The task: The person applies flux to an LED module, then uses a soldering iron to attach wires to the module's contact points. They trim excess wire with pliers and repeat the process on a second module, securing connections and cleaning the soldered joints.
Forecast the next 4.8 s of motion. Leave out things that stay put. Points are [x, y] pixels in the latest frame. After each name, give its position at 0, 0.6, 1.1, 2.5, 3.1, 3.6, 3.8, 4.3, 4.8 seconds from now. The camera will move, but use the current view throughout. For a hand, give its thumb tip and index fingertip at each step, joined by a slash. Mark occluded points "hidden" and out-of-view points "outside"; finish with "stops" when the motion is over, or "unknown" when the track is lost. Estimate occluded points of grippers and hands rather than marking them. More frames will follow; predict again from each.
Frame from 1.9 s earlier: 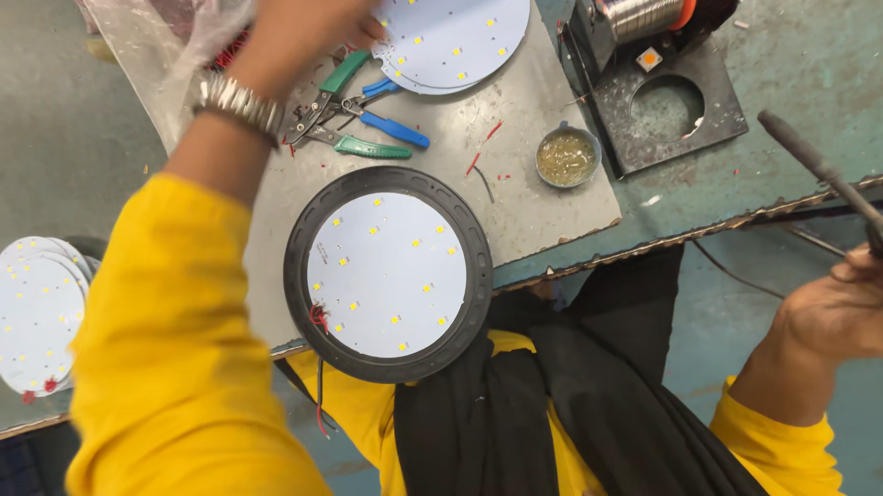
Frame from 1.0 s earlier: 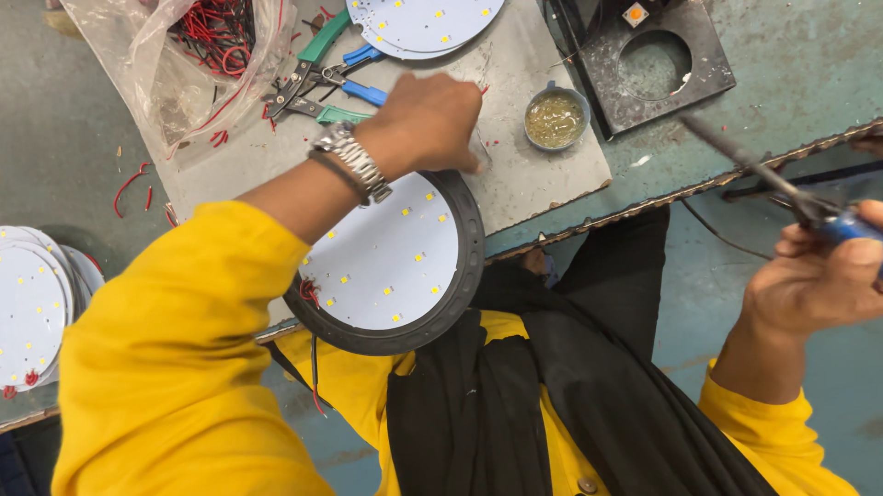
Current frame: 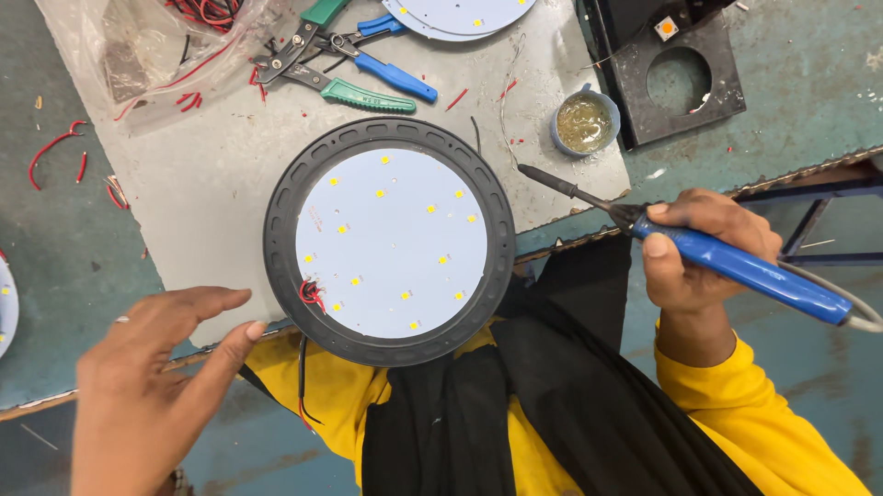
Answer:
blue-handled soldering iron: [662, 231] [663, 225] [673, 211] [709, 145] [521, 212] [505, 225] [516, 221] [517, 224] [466, 242]
red and black LED lead wires: [312, 293] [312, 293] [312, 293] [322, 276] [328, 278] stops
left hand: [254, 331]/[236, 298] [272, 325]/[254, 299] [275, 327]/[256, 303] [318, 286]/[303, 268] [314, 265]/[308, 270] [320, 264]/[308, 273] stops
right hand: [653, 233]/[667, 209] [660, 224]/[679, 202] [673, 205]/[679, 201] [758, 140]/[710, 159] [541, 205]/[544, 185] [515, 225]/[526, 201] [532, 217]/[536, 194] [528, 220]/[547, 193] [466, 241]/[484, 221]

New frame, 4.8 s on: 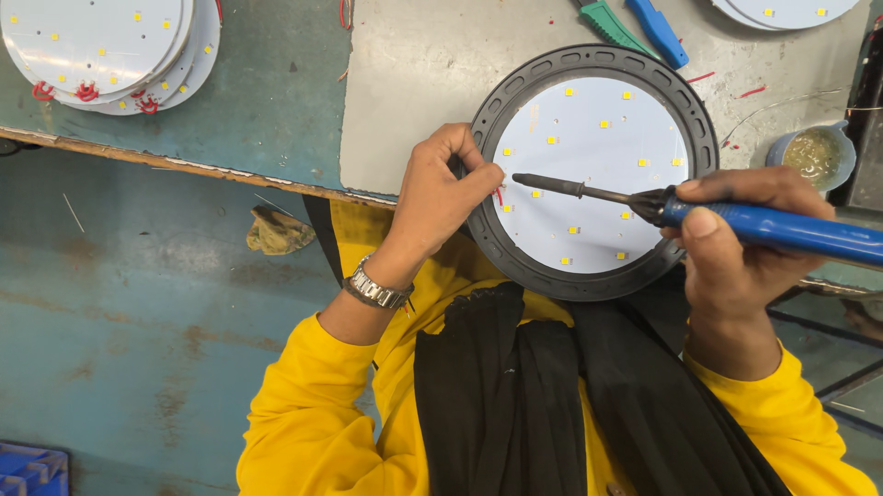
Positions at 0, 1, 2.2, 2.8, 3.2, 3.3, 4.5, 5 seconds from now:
blue-handled soldering iron: [683, 211] [655, 216] [679, 205] [674, 227] [752, 233] [742, 228] [615, 185] [622, 192]
red and black LED lead wires: [498, 190] [500, 192] [499, 191] [496, 192] [487, 192] [486, 195] [483, 184] [478, 183]
left hand: [496, 170]/[474, 177] [498, 173]/[473, 177] [497, 171]/[472, 176] [494, 172]/[472, 177] [470, 198]/[470, 179] [479, 209]/[484, 187] [475, 195]/[470, 194] [467, 198]/[471, 188]
right hand: [696, 208]/[708, 201] [654, 212]/[680, 194] [690, 203]/[738, 190] [685, 220]/[699, 214] [783, 239]/[808, 218] [765, 245]/[797, 211] [598, 238]/[619, 191] [613, 251]/[635, 196]

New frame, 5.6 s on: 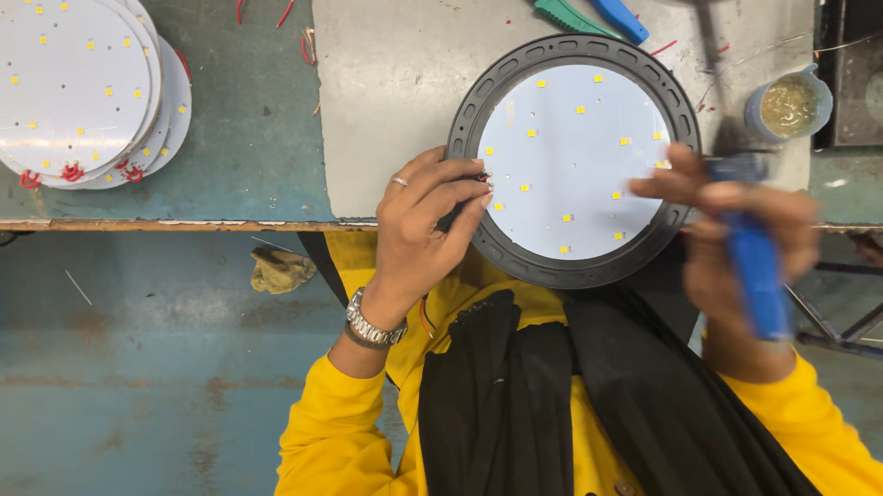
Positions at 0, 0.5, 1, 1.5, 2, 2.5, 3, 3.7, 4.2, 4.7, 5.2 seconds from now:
blue-handled soldering iron: [737, 179] [496, 174] [505, 193] [584, 201] [513, 161] [567, 140] [556, 205] [552, 184] [686, 191] outside outside
small blue flux cup: [789, 106] [789, 106] [789, 106] [789, 106] [789, 106] [789, 106] [789, 106] [789, 106] [789, 106] [789, 106] [765, 126]
red and black LED lead wires: [484, 179] [474, 186] [469, 204] [487, 218] [486, 220] [481, 218] [484, 206] [486, 204] [487, 203] [474, 202] [472, 194]
left hand: [482, 197]/[481, 188] [467, 199]/[465, 189] [466, 216]/[462, 207] [480, 236]/[471, 228] [479, 228]/[480, 221] [479, 225]/[478, 216] [482, 216]/[479, 207] [486, 212]/[486, 212] [481, 212]/[480, 202] [473, 212]/[471, 199] [472, 204]/[470, 189]
right hand: [703, 207]/[716, 185] [498, 212]/[472, 197] [494, 218]/[489, 213] [506, 216]/[506, 198] [503, 211]/[493, 174] [526, 191]/[542, 156] [522, 259]/[538, 235] [512, 254]/[535, 215] [591, 249]/[653, 220] [749, 174]/outside [732, 147]/[878, 96]

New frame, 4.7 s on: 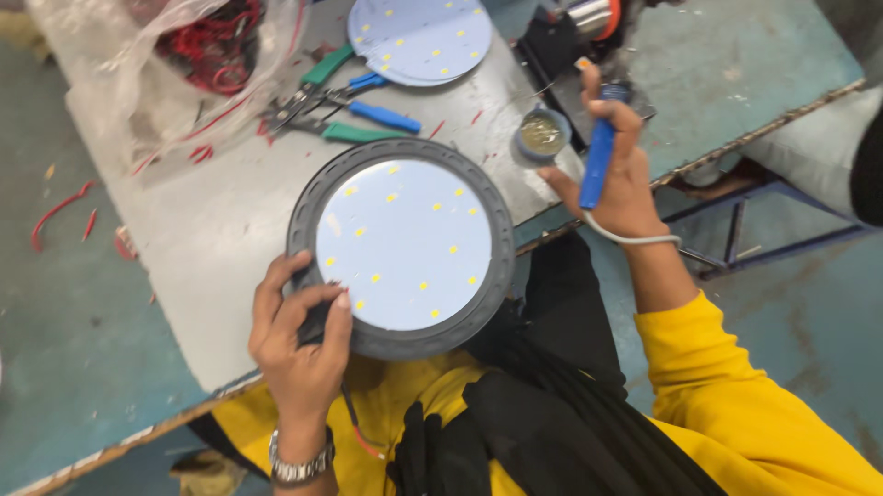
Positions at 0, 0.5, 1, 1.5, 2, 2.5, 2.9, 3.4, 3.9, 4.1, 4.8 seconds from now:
blue-handled soldering iron: [610, 110] [594, 90] [460, 149] [426, 155] [388, 181] [383, 199] [390, 201] [396, 208] [415, 195] [470, 125] [515, 128]
small blue flux cup: [542, 135] [542, 132] [422, 220] [399, 230] [368, 234] [356, 242] [360, 243] [362, 246] [378, 238] [421, 181] [445, 163]
red and black LED lead wires: [338, 289] [335, 284] [340, 280] [339, 279] [321, 282] [315, 282] [316, 283] [316, 283] [320, 280] [324, 278] [339, 274]
left hand: [342, 299]/[334, 288] [339, 292]/[332, 280] [340, 288]/[330, 279] [338, 286]/[328, 276] [332, 283]/[294, 259] [329, 283]/[291, 259] [328, 283]/[293, 260] [330, 284]/[295, 259] [332, 280]/[300, 258] [334, 288]/[306, 259] [349, 282]/[326, 258]
right hand: [541, 172]/[593, 112] [523, 159]/[578, 91] [426, 267]/[445, 169] [420, 274]/[414, 178] [389, 263]/[363, 220] [376, 267]/[352, 242] [378, 269]/[362, 245] [379, 267]/[361, 247] [401, 268]/[389, 236] [428, 217]/[445, 159] [453, 230]/[495, 152]

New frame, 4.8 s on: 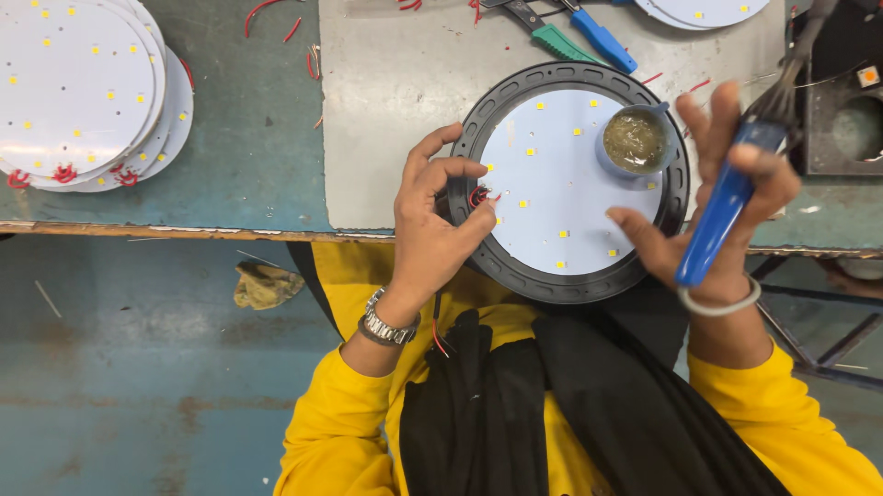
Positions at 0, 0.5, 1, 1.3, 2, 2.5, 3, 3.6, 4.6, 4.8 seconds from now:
blue-handled soldering iron: [759, 141] [711, 191] [710, 184] [711, 183] [712, 188] [712, 187] [712, 186] stops
left hand: [487, 208]/[479, 177] [484, 207]/[480, 199] [475, 208]/[473, 203] [476, 208]/[476, 204] [488, 208]/[474, 207] [474, 210]/[472, 209] [488, 213]/[484, 201] [487, 208]/[478, 202] [474, 214]/[471, 210] [476, 212]/[475, 209]
right hand: [609, 208]/[724, 158] [591, 248]/[678, 211] [591, 243]/[675, 208] [591, 243]/[678, 206] [592, 246]/[689, 206] [591, 242]/[684, 205] [592, 241]/[684, 204] [593, 240]/[682, 205] [598, 239]/[688, 204] [597, 237]/[697, 204]

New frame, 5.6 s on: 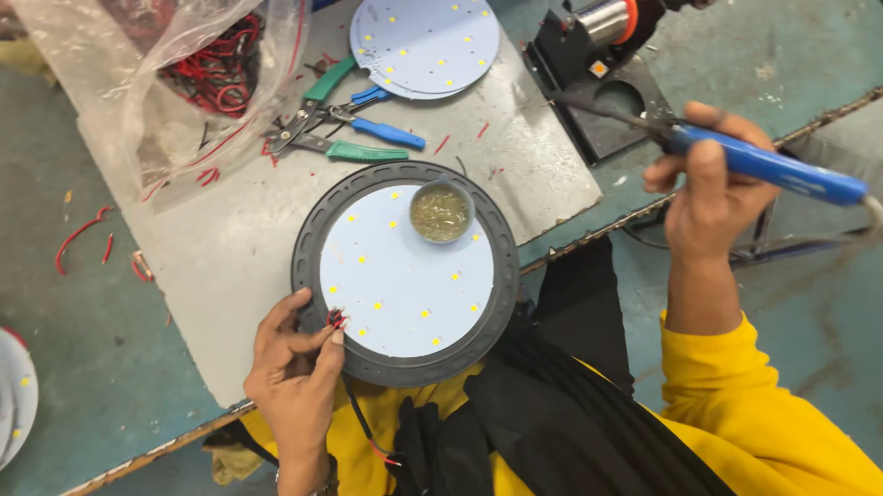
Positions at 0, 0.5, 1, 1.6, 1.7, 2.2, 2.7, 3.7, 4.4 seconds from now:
blue-handled soldering iron: [701, 143] [621, 176] [609, 180] [677, 150] [673, 151] [607, 169] [505, 215] [507, 207] [500, 217]
red and black LED lead wires: [337, 320] [336, 319] [335, 318] [340, 316] [341, 314] [346, 304] stops
left hand: [338, 337]/[330, 334] [337, 337]/[329, 332] [338, 336]/[330, 331] [339, 333]/[332, 333] [341, 333]/[335, 332] [349, 320]/[341, 321] [351, 317]/[343, 317] [354, 315]/[346, 318] [344, 317]/[332, 310]
right hand: [709, 153]/[706, 130] [622, 161]/[611, 163] [603, 168]/[594, 170] [713, 122]/[680, 140] [701, 124]/[682, 142] [635, 137]/[599, 171] [522, 191]/[517, 212] [520, 184]/[519, 204] [513, 195]/[508, 204]

